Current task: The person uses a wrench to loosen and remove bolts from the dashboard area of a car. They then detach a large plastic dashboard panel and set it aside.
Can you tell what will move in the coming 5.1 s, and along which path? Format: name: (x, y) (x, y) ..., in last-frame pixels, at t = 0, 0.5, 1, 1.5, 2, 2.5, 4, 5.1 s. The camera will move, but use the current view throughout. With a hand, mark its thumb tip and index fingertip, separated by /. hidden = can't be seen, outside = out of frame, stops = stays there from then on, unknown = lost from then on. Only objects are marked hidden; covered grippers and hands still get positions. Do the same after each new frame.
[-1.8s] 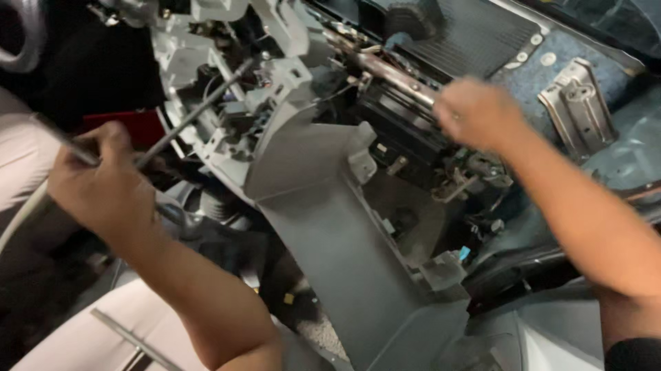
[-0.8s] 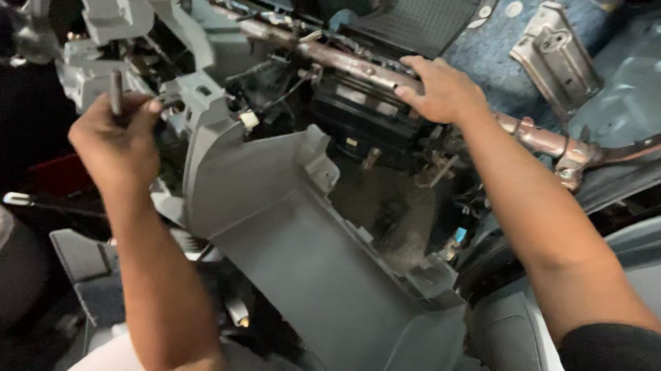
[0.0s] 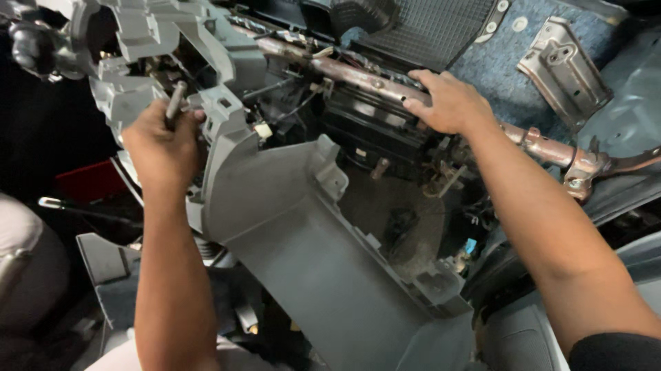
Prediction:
metal T-handle socket wrench: (180, 105) (184, 105) (180, 110) (156, 94) (169, 104) (185, 99) (184, 106) (146, 108)
left hand: (196, 115)/(185, 116) (200, 114)/(184, 114) (194, 110)/(193, 121) (135, 35)/(166, 69) (107, 72)/(131, 63) (140, 58)/(148, 67) (204, 108)/(181, 77) (144, 94)/(150, 89)
right hand: (408, 106)/(413, 73) (408, 106)/(414, 73) (405, 107)/(413, 75) (406, 105)/(413, 74) (408, 104)/(420, 74) (272, 90)/(271, 66) (157, 52)/(167, 46) (277, 60)/(308, 55)

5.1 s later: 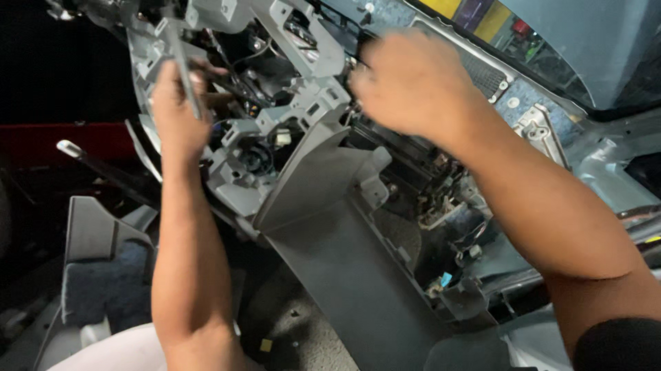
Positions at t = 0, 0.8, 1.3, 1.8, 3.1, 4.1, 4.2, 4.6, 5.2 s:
metal T-handle socket wrench: (192, 85) (193, 72) (206, 66) (234, 73) (230, 73) stops
left hand: (196, 71)/(202, 68) (118, 39)/(127, 29) (140, 42)/(147, 34) (210, 58)/(215, 52) (203, 57)/(204, 52) (196, 60)/(198, 54) stops
right hand: (364, 79)/(385, 83) (319, 99)/(315, 89) (329, 79)/(312, 70) (320, 106)/(313, 91) (321, 103)/(311, 86) (333, 85)/(319, 79) (325, 103)/(319, 92) (323, 107)/(320, 98) (319, 110)/(312, 98)

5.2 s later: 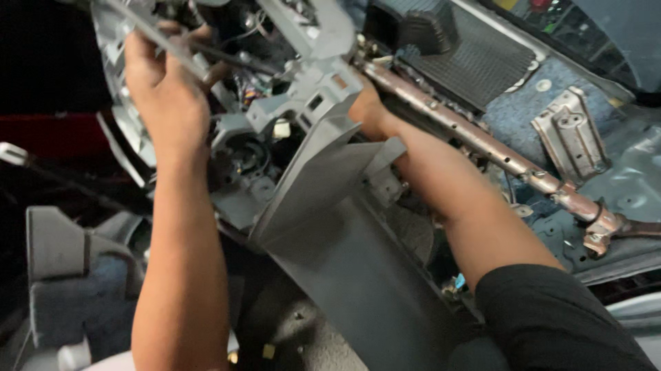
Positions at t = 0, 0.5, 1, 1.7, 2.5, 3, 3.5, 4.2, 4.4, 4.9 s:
metal T-handle socket wrench: (212, 53) (218, 58) (227, 62) (226, 64) (227, 64) (233, 77) (174, 77) hidden hidden hidden
left hand: (177, 39)/(175, 30) (194, 39)/(189, 40) (205, 47)/(214, 51) (200, 44)/(213, 53) (206, 48)/(217, 53) (241, 84)/(248, 72) (241, 89)/(242, 60) (233, 101)/(240, 91) (236, 100)/(241, 91) (231, 93)/(239, 80)
right hand: (322, 95)/(315, 82) (338, 129)/(338, 115) (306, 134)/(317, 93) (311, 138)/(322, 95) (317, 138)/(331, 98) (430, 136)/(433, 126) (225, 87)/(217, 73) (209, 75)/(198, 53) (206, 65)/(208, 59) (225, 83)/(179, 38)

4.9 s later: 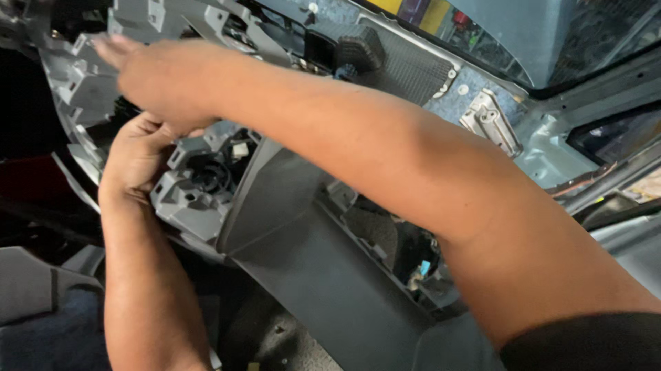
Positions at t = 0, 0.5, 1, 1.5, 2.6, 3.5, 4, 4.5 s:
metal T-handle socket wrench: hidden (165, 110) hidden hidden (194, 118) (165, 93) (187, 124) (176, 131)
left hand: (183, 120)/(190, 109) (173, 116)/(180, 103) (164, 109)/(176, 93) (167, 109)/(178, 103) (167, 111)/(180, 104) (191, 106)/(178, 67) (200, 129)/(198, 113) (202, 120)/(194, 117)
right hand: (176, 112)/(127, 75) (167, 105)/(159, 101) (160, 103)/(35, 54) (187, 126)/(111, 78) (160, 83)/(136, 67) (162, 46)/(181, 56) unknown

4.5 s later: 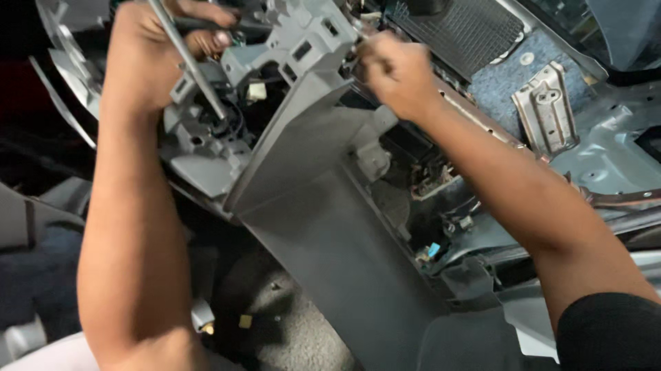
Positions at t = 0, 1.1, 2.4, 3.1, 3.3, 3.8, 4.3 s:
metal T-handle socket wrench: (189, 54) hidden hidden hidden hidden (237, 10) (238, 8)
left hand: (222, 45)/(214, 39) (41, 1)/(65, 26) outside outside outside outside outside
right hand: (367, 57)/(360, 51) (312, 59)/(311, 40) (305, 55)/(298, 31) (307, 56)/(300, 26) (311, 49)/(297, 28) (310, 53)/(297, 32) (303, 45)/(291, 21)

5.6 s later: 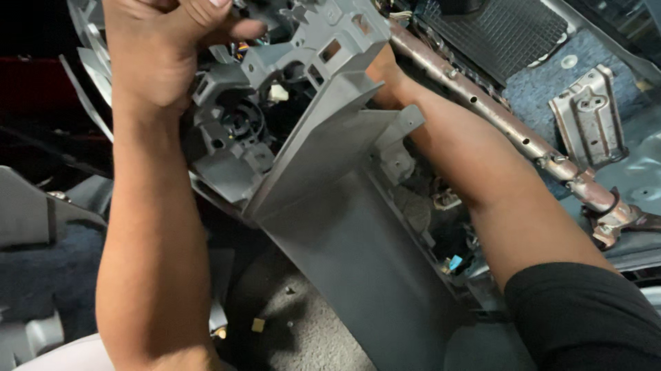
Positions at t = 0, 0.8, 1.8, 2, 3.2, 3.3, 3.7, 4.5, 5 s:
metal T-handle socket wrench: (253, 8) outside outside outside outside outside (264, 4) outside outside
right hand: (328, 42)/(319, 17) (336, 56)/(330, 23) (339, 48)/(326, 26) (338, 41)/(325, 19) (333, 60)/(321, 38) (340, 48)/(325, 26) (328, 54)/(315, 29) (327, 54)/(316, 28) (327, 51)/(318, 21)

